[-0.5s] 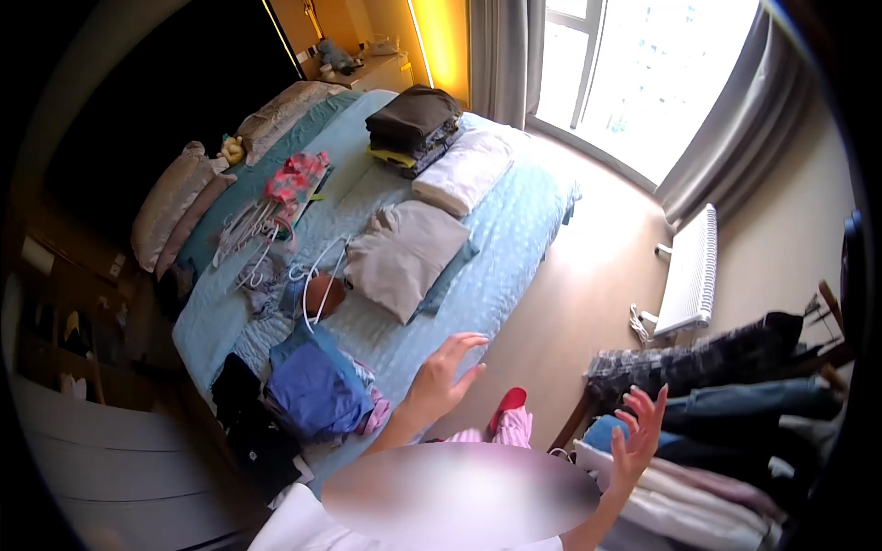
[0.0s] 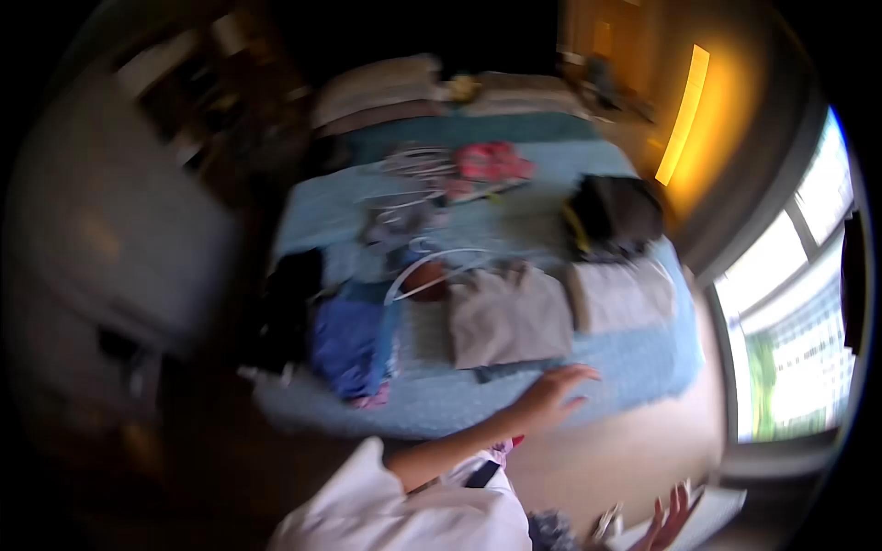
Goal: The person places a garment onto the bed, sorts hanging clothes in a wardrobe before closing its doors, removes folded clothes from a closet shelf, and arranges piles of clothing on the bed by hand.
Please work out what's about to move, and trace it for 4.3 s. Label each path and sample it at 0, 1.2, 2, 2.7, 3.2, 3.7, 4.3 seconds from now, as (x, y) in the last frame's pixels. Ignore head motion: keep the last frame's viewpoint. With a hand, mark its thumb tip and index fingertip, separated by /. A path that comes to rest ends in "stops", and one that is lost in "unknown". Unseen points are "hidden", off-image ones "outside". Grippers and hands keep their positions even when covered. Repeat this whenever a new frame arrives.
left hand: (583, 398)/(596, 376) (706, 308)/(705, 294) (734, 235)/(729, 220) (689, 196)/(679, 182) (636, 191)/(623, 186) (626, 192)/(613, 190) (629, 201)/(619, 201)
right hand: (664, 512)/(699, 491) (759, 300)/(760, 274) (772, 231)/(767, 222) (712, 182)/(702, 174) (623, 190)/(617, 197) (607, 159)/(589, 152) (600, 201)/(586, 195)

